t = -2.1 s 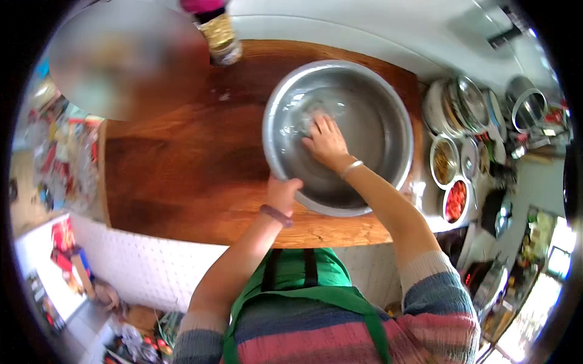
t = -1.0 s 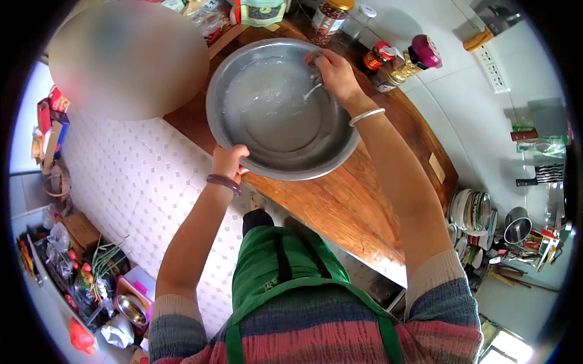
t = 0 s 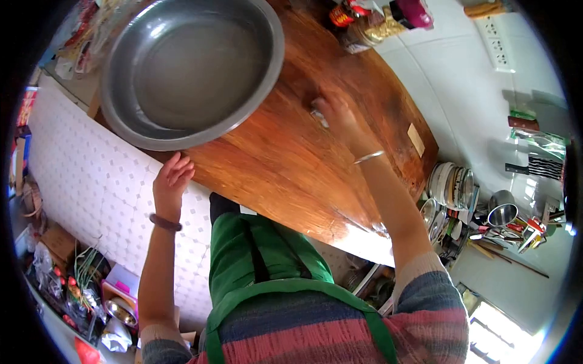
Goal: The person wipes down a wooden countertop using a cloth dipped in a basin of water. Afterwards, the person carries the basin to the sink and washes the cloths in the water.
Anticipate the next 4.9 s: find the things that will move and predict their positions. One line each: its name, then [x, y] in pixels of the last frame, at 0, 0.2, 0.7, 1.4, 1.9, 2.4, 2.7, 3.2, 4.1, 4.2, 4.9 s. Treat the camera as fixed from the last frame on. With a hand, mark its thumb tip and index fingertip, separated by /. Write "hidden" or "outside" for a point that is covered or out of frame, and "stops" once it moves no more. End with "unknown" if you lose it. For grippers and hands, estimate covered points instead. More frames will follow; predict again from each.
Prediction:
small gray cloth: [320, 113] [313, 119] [321, 134] [288, 146] [293, 95] [322, 106] [302, 88] [328, 117] [347, 151] [329, 134] [375, 185]
left hand: [186, 174]/[177, 151] [228, 158]/[233, 135] [229, 153]/[235, 130] [226, 155]/[232, 132] [224, 153]/[231, 129] [223, 154]/[228, 130] [222, 154]/[227, 131] [224, 151]/[230, 130] stops
right hand: [320, 101]/[321, 89] [312, 125]/[313, 101] [318, 142]/[321, 115] [283, 152]/[286, 124] [294, 103]/[300, 77] [318, 109]/[322, 85] [303, 97]/[309, 72] [327, 121]/[336, 96] [352, 148]/[350, 145] [342, 142]/[340, 140] [375, 181]/[375, 178]

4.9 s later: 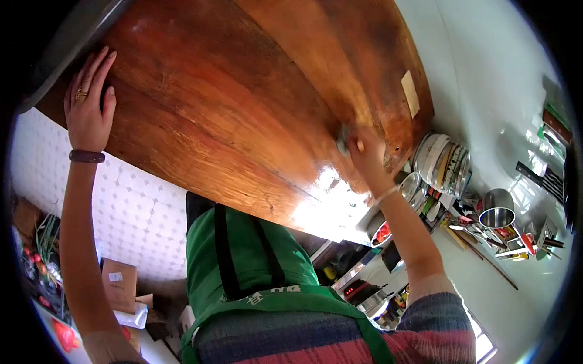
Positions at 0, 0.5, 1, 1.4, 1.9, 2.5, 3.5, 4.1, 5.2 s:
small gray cloth: [344, 140] [299, 152] [268, 130] [305, 124] [327, 47] outside [359, 103] [415, 80] [387, 125]
right hand: [345, 135]/[345, 130] [303, 152]/[305, 148] [274, 135]/[279, 130] [308, 124]/[306, 116] [333, 49]/[335, 44] outside [364, 105]/[367, 101] [419, 81]/[421, 76] [388, 133]/[392, 127]

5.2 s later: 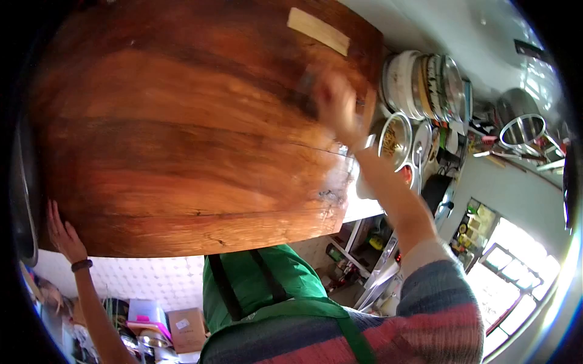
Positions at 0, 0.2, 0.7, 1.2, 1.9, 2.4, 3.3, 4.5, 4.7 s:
small gray cloth: [310, 84] [349, 120] [370, 101] [372, 96] [336, 218] [290, 191] [190, 16] [127, 208] [105, 62]
right hand: [319, 92]/[317, 82] [354, 123]/[357, 115] [371, 108]/[379, 100] [370, 105]/[382, 95] [338, 222]/[341, 211] [292, 199]/[291, 185] [187, 18]/[194, 12] [129, 198]/[121, 191] [110, 72]/[107, 56]

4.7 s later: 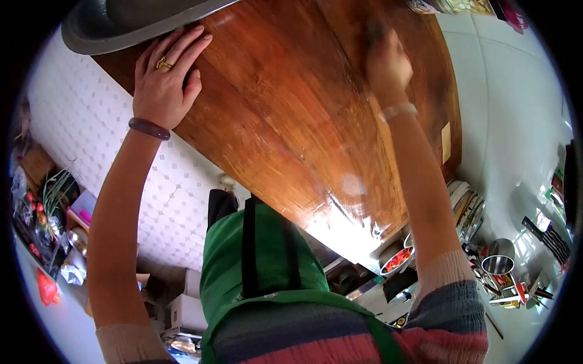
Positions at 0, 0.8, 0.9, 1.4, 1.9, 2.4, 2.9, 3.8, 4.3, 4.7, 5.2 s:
small gray cloth: [376, 35] [411, 116] [439, 73] [441, 90] [443, 78] [443, 72] [425, 104] [440, 80] outside outside [323, 4]
left hand: [188, 67]/[210, 35] [188, 70]/[207, 35] [187, 73]/[205, 39] [187, 69]/[207, 37] [189, 70]/[208, 39] [187, 71]/[203, 39] [188, 70]/[211, 41] [185, 76]/[204, 40] [192, 77]/[205, 39] [196, 83]/[202, 46] [197, 86]/[208, 46]
right hand: [372, 45]/[381, 34] [415, 112]/[413, 110] [429, 68]/[428, 66] [449, 92]/[438, 98] [446, 76]/[443, 79] [439, 83]/[439, 85] [422, 110]/[425, 107] [440, 86]/[441, 87] outside outside [325, 11]/[334, 6]

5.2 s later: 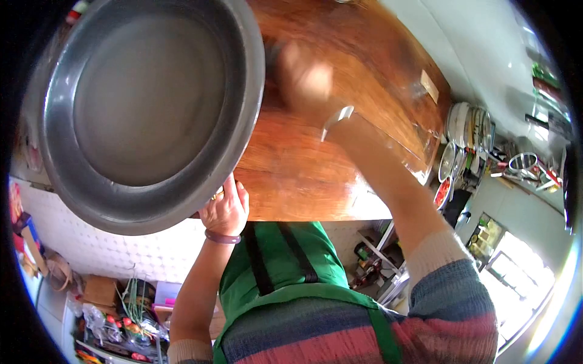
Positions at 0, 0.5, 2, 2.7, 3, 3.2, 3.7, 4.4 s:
large metal basin: [152, 105] [152, 105] [152, 105] [142, 100] [103, 131] [85, 153] [74, 184] [66, 211]
small gray cloth: [275, 56] [282, 114] [292, 155] [286, 4] [289, 59] outside [154, 49] [185, 143]
left hand: [239, 185]/[226, 156] [236, 185]/[227, 157] [224, 207]/[225, 185] [115, 221]/[108, 199] [93, 248]/[92, 236] [88, 263]/[85, 250] [96, 279]/[92, 263] [100, 301]/[91, 283]
right hand: [282, 64]/[284, 52] [300, 127]/[296, 115] [303, 129]/[301, 119] [291, 15]/[296, 15] [289, 61]/[295, 55] outside [163, 53]/[168, 37] [190, 122]/[190, 113]

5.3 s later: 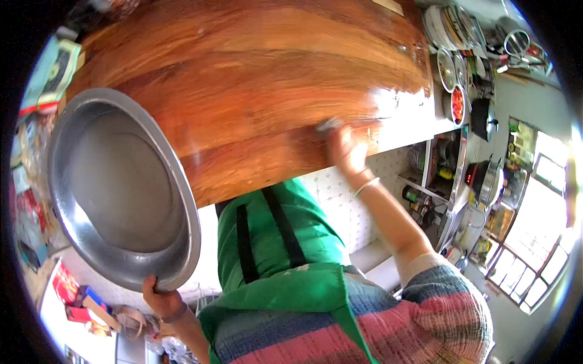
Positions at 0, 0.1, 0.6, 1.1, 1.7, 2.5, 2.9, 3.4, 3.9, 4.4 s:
large metal basin: [124, 189] [132, 178] [167, 132] [162, 130] [162, 131] [157, 133] [157, 135] [161, 133] stops
small gray cloth: [329, 126] [369, 82] [387, 64] [314, 8] [274, 10] [172, 36] [121, 118] [93, 142] [116, 130] [302, 47]
left hand: [149, 276]/[151, 270] [153, 267]/[153, 258] [171, 233]/[169, 225] [160, 231]/[159, 227] [156, 231]/[157, 230] [164, 226]/[155, 217] [166, 226]/[152, 210] [164, 224]/[155, 207] [168, 223]/[159, 208] [164, 231]/[153, 211]
right hand: [330, 131]/[328, 128] [370, 84]/[369, 82] [386, 59]/[389, 60] [317, 13]/[319, 21] [241, 99]/[237, 89] [182, 36]/[184, 26] [139, 149]/[119, 139] [86, 133]/[85, 128] [111, 128]/[108, 126] [307, 50]/[310, 30]

